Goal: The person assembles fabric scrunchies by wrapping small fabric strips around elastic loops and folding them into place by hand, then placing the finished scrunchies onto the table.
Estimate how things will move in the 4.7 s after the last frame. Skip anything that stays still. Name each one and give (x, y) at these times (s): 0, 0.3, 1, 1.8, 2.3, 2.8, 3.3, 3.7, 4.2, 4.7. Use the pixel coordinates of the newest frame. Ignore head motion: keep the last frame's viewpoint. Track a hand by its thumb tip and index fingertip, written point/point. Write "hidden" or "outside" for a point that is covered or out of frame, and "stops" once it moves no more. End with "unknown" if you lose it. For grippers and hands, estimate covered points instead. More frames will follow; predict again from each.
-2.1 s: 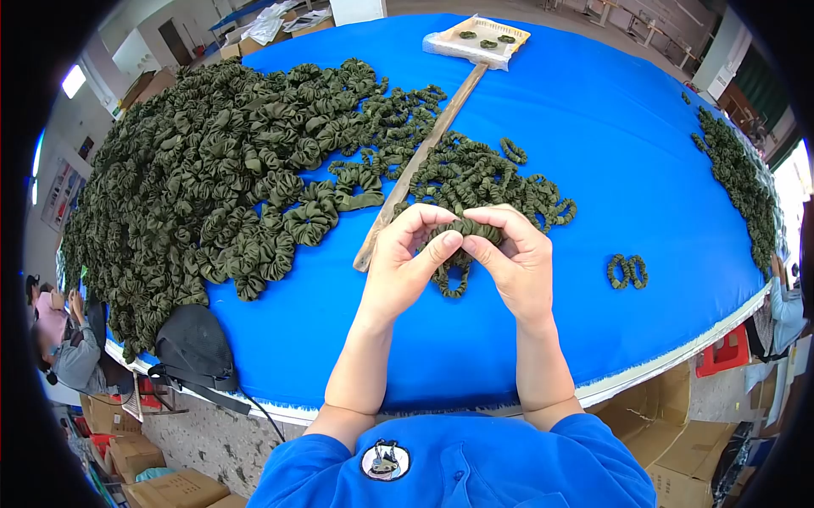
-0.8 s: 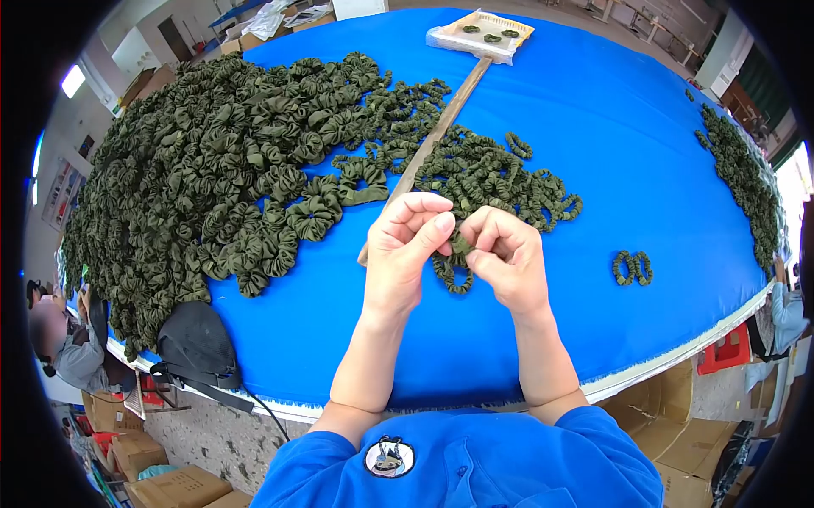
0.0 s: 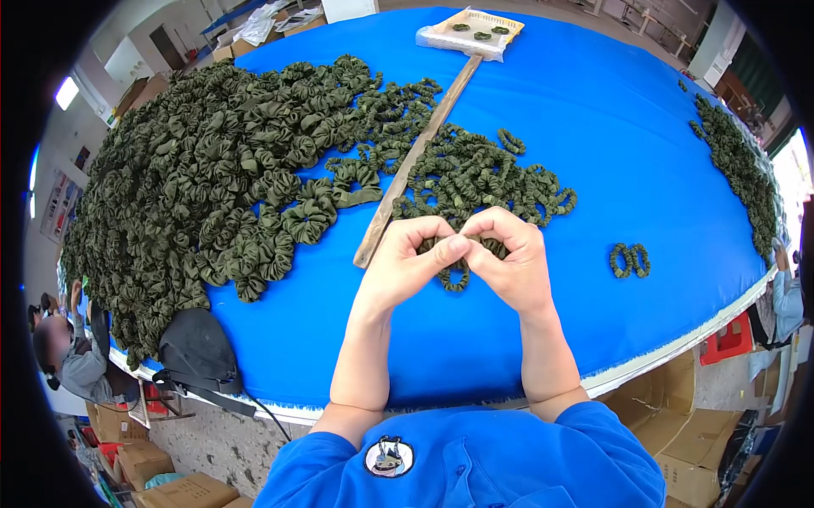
dark green fabric scrunchie: (468, 246) (449, 242) (459, 241) (440, 238) (459, 243) (450, 246) (446, 240) (459, 249) (420, 233) (441, 235)
left hand: (447, 234)/(451, 248) (425, 216)/(423, 244) (433, 214)/(426, 239) (404, 206)/(413, 228) (428, 213)/(428, 238) (423, 219)/(422, 240) (421, 222)/(418, 245) (439, 224)/(436, 251) (388, 201)/(394, 235) (426, 210)/(433, 241)
right hand: (464, 249)/(460, 237) (457, 253)/(452, 240) (453, 244)/(458, 245) (454, 248)/(457, 239) (442, 242)/(446, 239) (461, 258)/(463, 258) (462, 260)/(461, 256) (447, 248)/(449, 244) (442, 263)/(442, 257) (452, 231)/(449, 215)

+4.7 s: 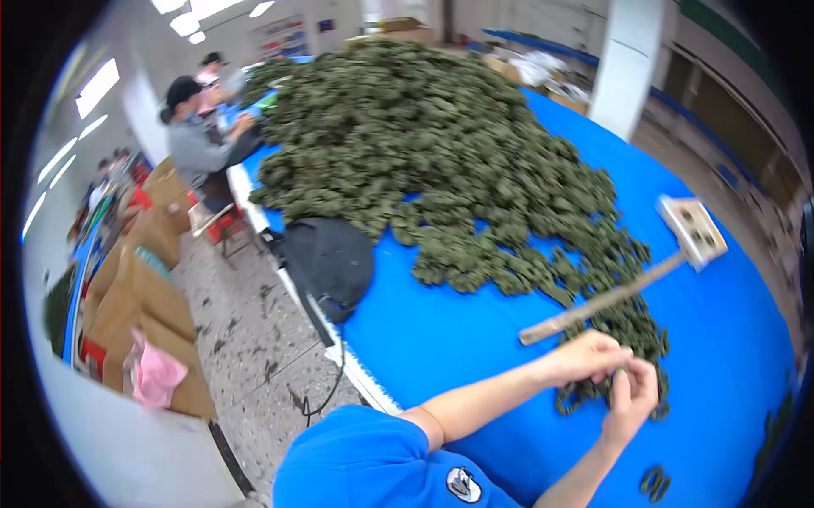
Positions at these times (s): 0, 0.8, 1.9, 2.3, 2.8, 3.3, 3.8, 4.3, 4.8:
dark green fabric scrunchie: (616, 375) (620, 368) (625, 383) (626, 385) (626, 379) (626, 381) (624, 388) (620, 384) (620, 391)
left hand: (626, 355)/(612, 375) (622, 347)/(623, 356) (626, 363)/(625, 371) (628, 364)/(628, 372) (627, 357)/(632, 362) (626, 364)/(632, 362) (627, 367)/(630, 360) (622, 358)/(624, 358) (625, 369)/(617, 381)
right hand: (619, 377)/(627, 367) (620, 380)/(628, 371) (628, 384)/(630, 384) (627, 385)/(631, 385) (627, 383)/(633, 379) (628, 389)/(630, 382) (613, 382)/(620, 374) (614, 395)/(617, 394) (612, 396)/(615, 392)

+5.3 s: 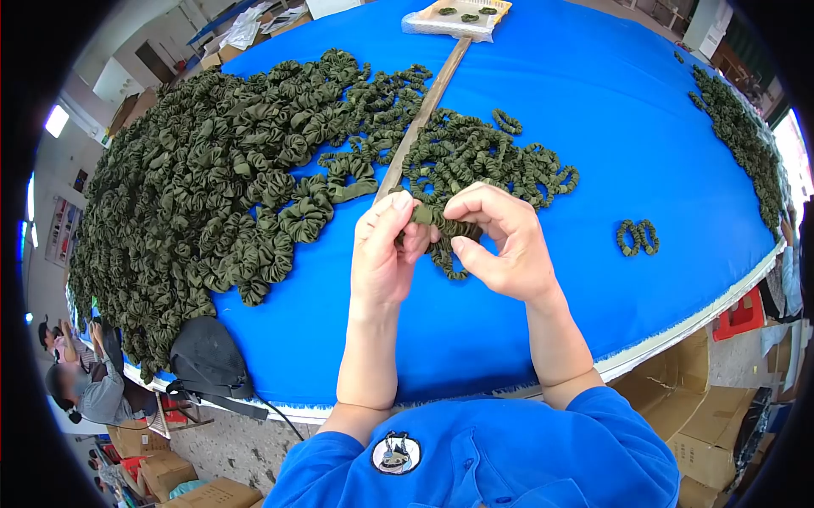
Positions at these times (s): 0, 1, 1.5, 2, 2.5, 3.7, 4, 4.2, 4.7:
dark green fabric scrunchie: (439, 220) (449, 233) (438, 228) (470, 235) (439, 230) (443, 218) (452, 218) (458, 220) (455, 203)
left hand: (397, 196)/(408, 219) (427, 204)/(429, 234) (383, 206)/(395, 231) (439, 220)/(440, 245) (396, 208)/(398, 230) (411, 203)/(420, 210) (434, 202)/(443, 207) (443, 209)/(449, 208) (445, 196)/(439, 184)
right hand: (452, 240)/(451, 220) (461, 244)/(461, 241) (456, 245)/(456, 241) (463, 242)/(465, 239) (454, 240)/(454, 241) (462, 231)/(454, 217) (471, 222)/(466, 216) (471, 219)/(468, 217) (474, 208)/(471, 199)

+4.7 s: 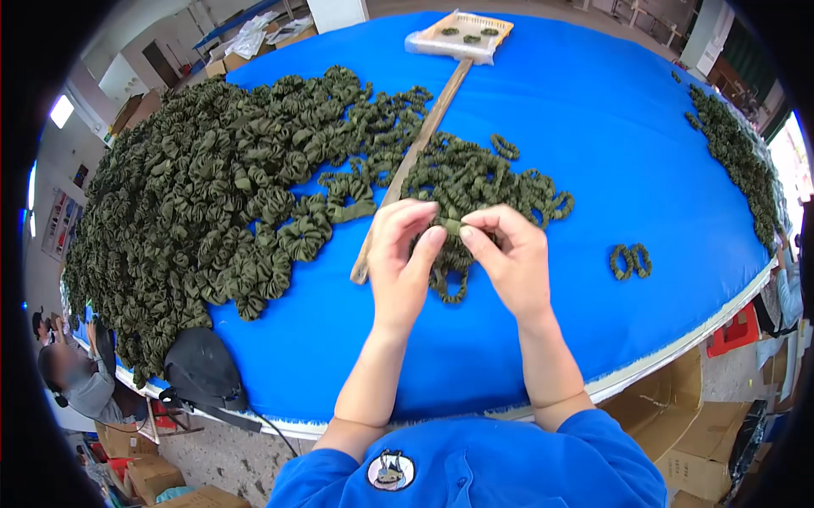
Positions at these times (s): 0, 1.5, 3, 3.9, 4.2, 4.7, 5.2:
dark green fabric scrunchie: (452, 234) (438, 219) (455, 235) (435, 272) (434, 267) (441, 245) (464, 262)
left hand: (442, 227)/(437, 214) (437, 250)/(431, 240) (451, 259)/(447, 254) (424, 241)/(433, 240) (408, 230)/(414, 233) (416, 232)/(413, 231) (443, 244)/(442, 237)
right hand: (469, 238)/(467, 230) (447, 257)/(441, 246) (468, 250)/(464, 249) (455, 275)/(454, 272) (450, 269)/(451, 267) (458, 255)/(461, 222) (451, 267)/(453, 257)

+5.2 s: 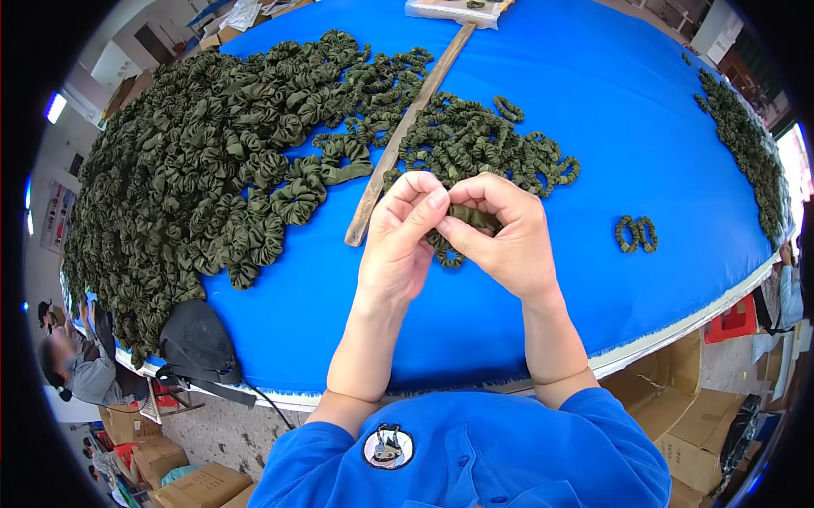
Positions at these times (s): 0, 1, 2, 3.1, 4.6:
dark green fabric scrunchie: (466, 217) (446, 218) (457, 203) (440, 176) (456, 179)
left hand: (442, 197)/(441, 190) (413, 193)/(404, 178) (440, 204)/(441, 192) (434, 208)/(429, 199) (434, 215)/(431, 196)
right hand: (450, 223)/(453, 212) (447, 230)/(448, 221) (478, 209)/(480, 194) (457, 209)/(449, 200) (455, 228)/(450, 218)

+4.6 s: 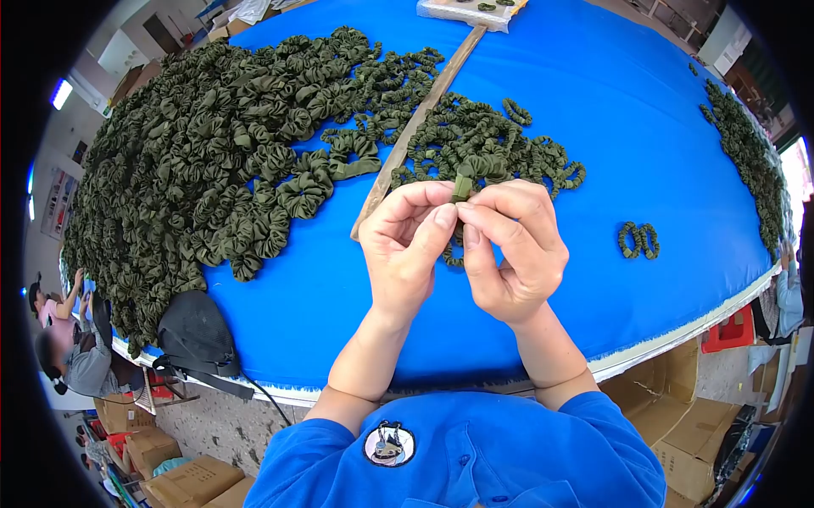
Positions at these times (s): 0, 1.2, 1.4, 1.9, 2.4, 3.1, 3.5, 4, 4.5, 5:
dark green fabric scrunchie: (471, 177) (465, 184) (465, 185) (465, 184) (464, 185) (465, 185) (464, 185) (469, 189) (462, 210) (448, 224)
left hand: (447, 211)/(445, 193) (456, 206)/(453, 195) (458, 210)/(455, 199) (457, 211)/(456, 200) (456, 210)/(455, 196) (459, 210)/(458, 196) (459, 210)/(458, 197) (460, 213)/(460, 203) (438, 182)/(439, 166) (440, 189)/(446, 185)
right hand: (468, 225)/(464, 214) (474, 204)/(477, 194) (476, 206)/(477, 198) (477, 207)/(479, 199) (476, 206)/(479, 197) (476, 206)/(477, 196) (477, 205)/(478, 195) (480, 204)/(482, 201) (484, 213)/(486, 207) (470, 225)/(473, 222)

